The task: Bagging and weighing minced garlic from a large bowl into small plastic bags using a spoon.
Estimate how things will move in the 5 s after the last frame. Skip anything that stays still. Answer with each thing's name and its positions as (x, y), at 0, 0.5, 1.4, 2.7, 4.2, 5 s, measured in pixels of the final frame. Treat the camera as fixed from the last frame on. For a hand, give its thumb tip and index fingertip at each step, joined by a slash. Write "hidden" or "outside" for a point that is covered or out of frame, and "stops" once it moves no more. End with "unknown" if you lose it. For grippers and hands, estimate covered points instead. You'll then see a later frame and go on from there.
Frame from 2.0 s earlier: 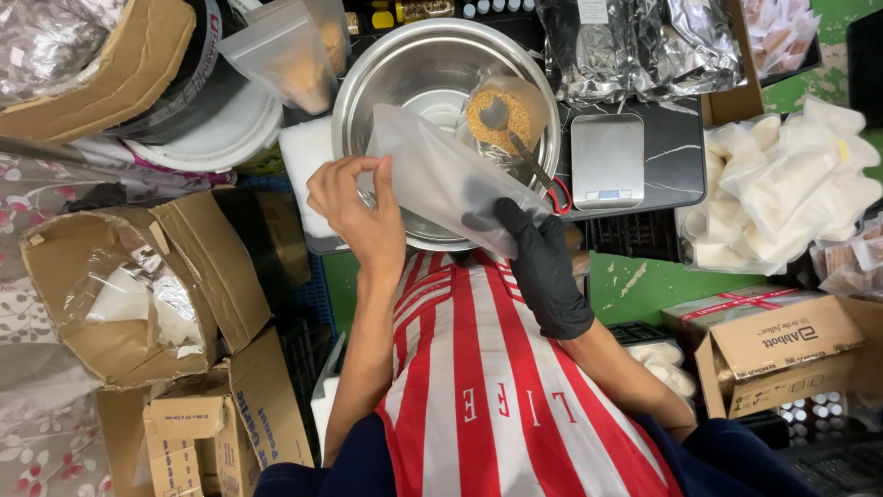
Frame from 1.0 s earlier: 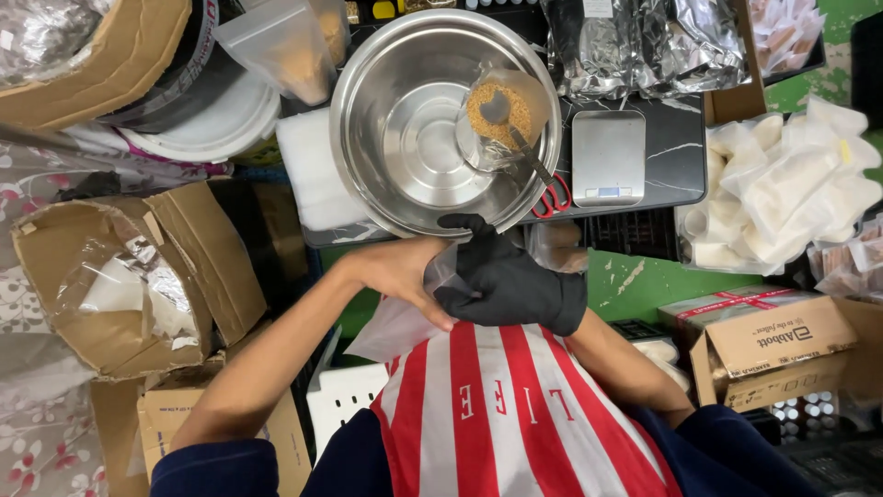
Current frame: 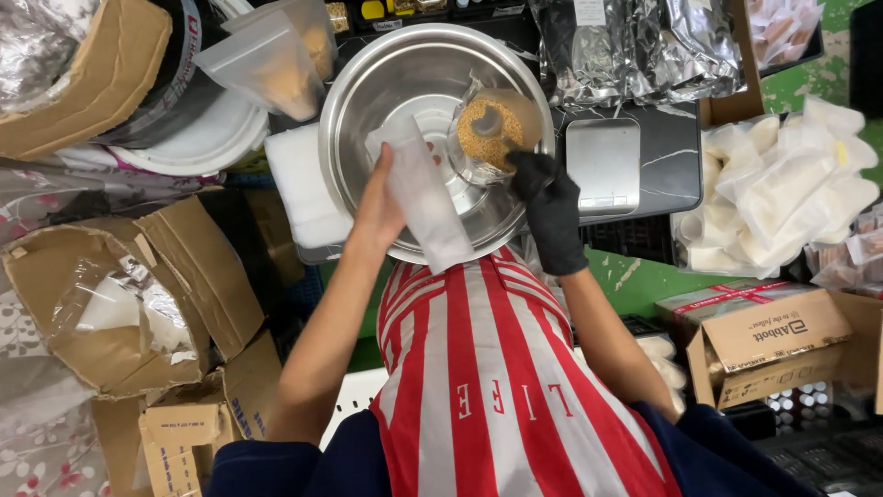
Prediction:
small translucent plastic bag: (421, 193) (455, 189) (432, 146) (459, 158) (445, 179) (462, 156)
metal spoon: (515, 149) (526, 168) (553, 138) (532, 146) (546, 154) (494, 178)
left hand: (388, 140)/(417, 139) (411, 137)/(438, 136) (455, 179)/(414, 105) (487, 212)/(442, 120) (475, 223)/(432, 141) (491, 202)/(442, 112)
right hand: (531, 166)/(520, 152) (550, 161)/(526, 163) (630, 135)/(591, 135) (566, 138)/(540, 133) (607, 166)/(579, 156) (509, 193)/(503, 184)

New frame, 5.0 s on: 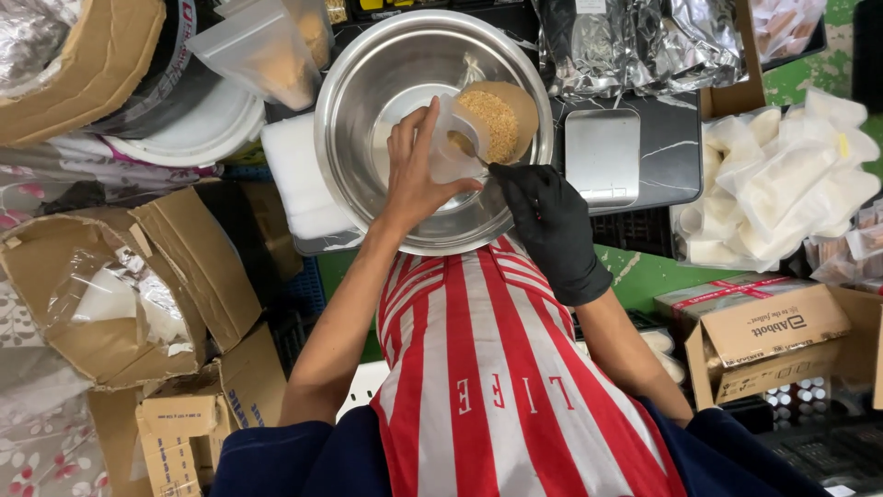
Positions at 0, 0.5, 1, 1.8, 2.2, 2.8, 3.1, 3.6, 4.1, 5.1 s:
small translucent plastic bag: (457, 144) (427, 143) (434, 148) (432, 143) (451, 134) (445, 138) (447, 147) (448, 155) (438, 147) (446, 139)
metal spoon: (487, 164) (525, 157) (527, 138) (539, 138) (550, 145) (545, 152) (515, 157) (516, 123) (537, 141) (543, 150)
left hand: (485, 190)/(436, 99) (457, 179)/(399, 106) (458, 184)/(411, 108) (455, 173)/(406, 102) (472, 166)/(425, 94) (469, 175)/(422, 99) (464, 186)/(431, 110) (459, 193)/(428, 118) (467, 173)/(413, 108) (478, 176)/(422, 106)
right hand: (502, 178)/(496, 170) (547, 155)/(535, 148) (572, 143)/(552, 134) (598, 153)/(579, 145) (615, 164)/(588, 151) (586, 164)/(569, 156) (546, 124)/(533, 140) (539, 118)/(534, 118) (583, 153)/(570, 147) (567, 158)/(563, 159)

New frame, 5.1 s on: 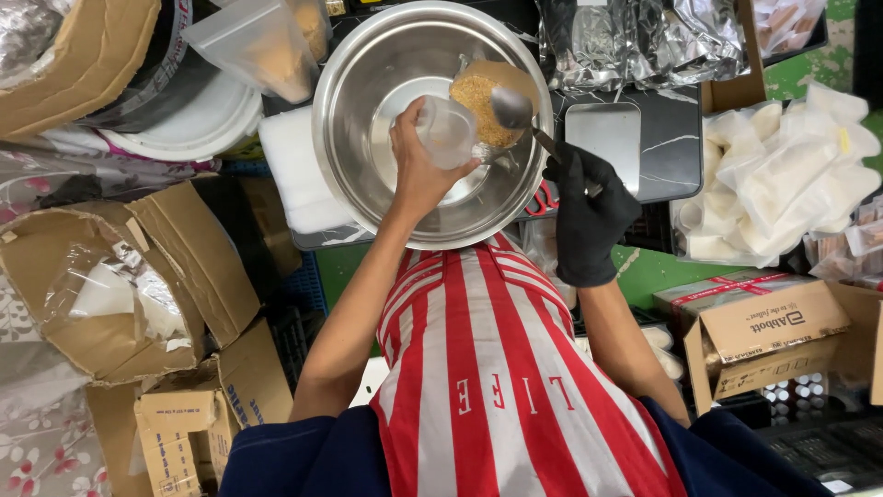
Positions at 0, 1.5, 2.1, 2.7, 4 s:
metal spoon: (544, 141) (541, 135) (543, 131) (520, 113) (500, 159)
right hand: (568, 149)/(563, 150) (591, 149)/(569, 145) (583, 126)/(565, 129) (555, 108)/(541, 111) (523, 179)/(513, 170)

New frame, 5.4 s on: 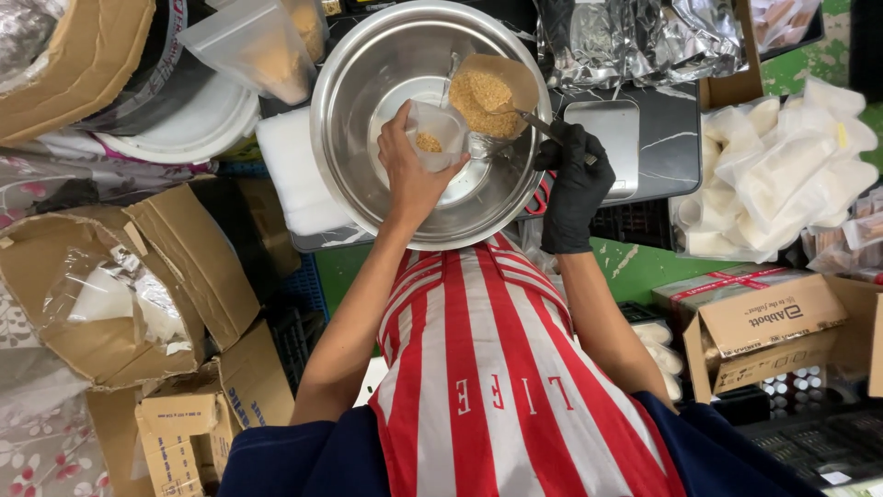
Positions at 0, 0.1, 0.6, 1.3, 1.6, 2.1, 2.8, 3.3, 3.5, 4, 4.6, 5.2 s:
small translucent plastic bag: (436, 137) (437, 136) (456, 124) (435, 133) (429, 135) (433, 131) (454, 120) (439, 133) (439, 136) (440, 134) (451, 122) (449, 126)
metal spoon: (534, 121) (538, 125) (529, 147) (533, 128) (520, 100) (539, 118) (506, 153) (508, 118) (511, 119) (532, 123) (540, 132) (546, 132)
left hand: (468, 158)/(408, 100) (468, 157)/(409, 100) (493, 151)/(428, 85) (471, 156)/(406, 94) (464, 159)/(397, 99) (466, 153)/(402, 92) (494, 144)/(426, 76) (475, 155)/(408, 98) (473, 158)/(408, 102) (475, 153)/(409, 100) (481, 151)/(420, 87) (479, 153)/(418, 93)
right hand: (575, 125)/(560, 127) (581, 130)/(567, 131) (568, 160)/(551, 155) (558, 98)/(547, 117) (556, 88)/(537, 96) (591, 117)/(563, 120) (527, 181)/(524, 185) (543, 87)/(521, 108) (538, 94)/(516, 105) (575, 129)/(549, 129) (598, 150)/(563, 149) (578, 126)/(562, 146)

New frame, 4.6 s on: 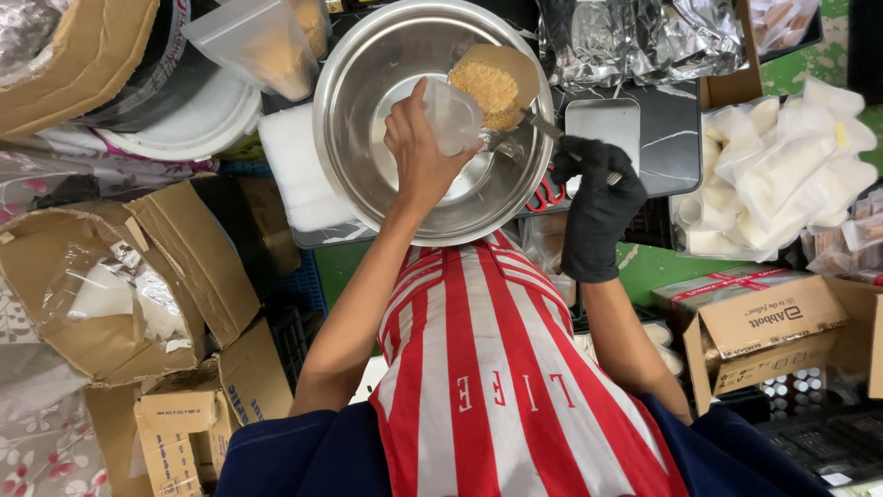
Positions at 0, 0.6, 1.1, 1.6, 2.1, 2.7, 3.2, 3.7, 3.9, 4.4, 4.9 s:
small translucent plastic bag: (453, 117) (450, 122) (447, 131) (453, 122) (461, 117) (439, 145) (439, 144) (527, 174) (633, 157) (647, 131) (632, 131)
metal spoon: (541, 124) (547, 125) (512, 100) (546, 118) (511, 148) (513, 102) (533, 116) (671, 112) (788, 139) (853, 187) (837, 149)
left hand: (482, 146)/(421, 82) (480, 148)/(419, 88) (473, 157)/(419, 92) (481, 147)/(423, 88) (488, 143)/(429, 81) (460, 169)/(415, 105) (457, 171)/(417, 104) (544, 205)/(531, 117) (639, 198)/(663, 96) (667, 185)/(668, 86) (585, 213)/(574, 181)
right hand: (599, 141)/(564, 141) (579, 119)/(563, 139) (535, 96)/(524, 103) (585, 134)/(566, 133) (524, 183)/(522, 169) (529, 97)/(523, 105) (545, 132)/(544, 136) (716, 125)/(694, 141) (857, 164)/(829, 166) outside outside/(876, 157)

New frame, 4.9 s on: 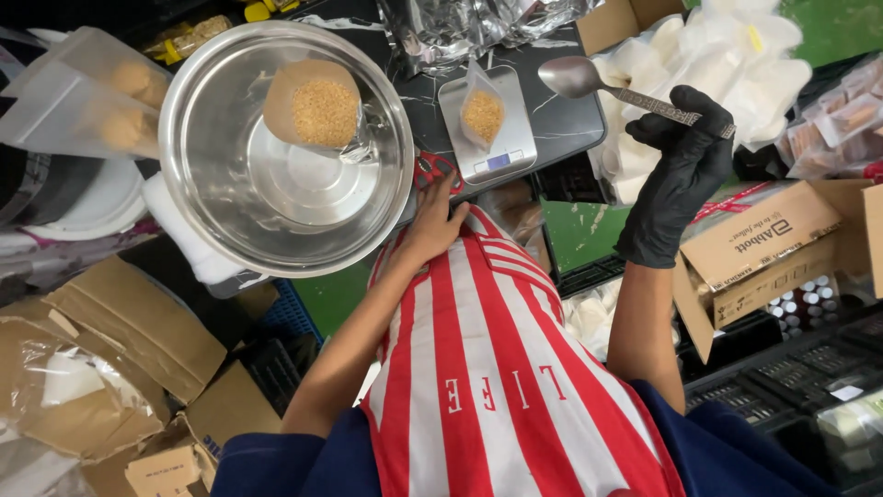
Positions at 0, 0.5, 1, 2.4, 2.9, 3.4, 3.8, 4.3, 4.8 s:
small translucent plastic bag: (481, 110) (481, 110) (519, 103) (304, 178) (262, 179) (305, 188) (294, 182) (270, 183) (381, 168)
metal spoon: (633, 98) (640, 98) (661, 140) (361, 176) (292, 140) (269, 211) (316, 183) (343, 140) (423, 122)
left hand: (466, 204)/(453, 172) (490, 193)/(440, 128) (523, 144)/(501, 63) (319, 214)/(237, 138) (280, 209)/(195, 145) (316, 234)/(265, 151) (300, 228)/(238, 144) (287, 210)/(217, 148) (400, 224)/(356, 119)
right hand: (717, 121)/(679, 96) (728, 119)/(686, 96) (757, 166)/(714, 150) (434, 166)/(422, 166) (331, 157)/(323, 144) (282, 179)/(274, 195) (365, 157)/(353, 160) (394, 133)/(377, 124) (485, 134)/(471, 135)

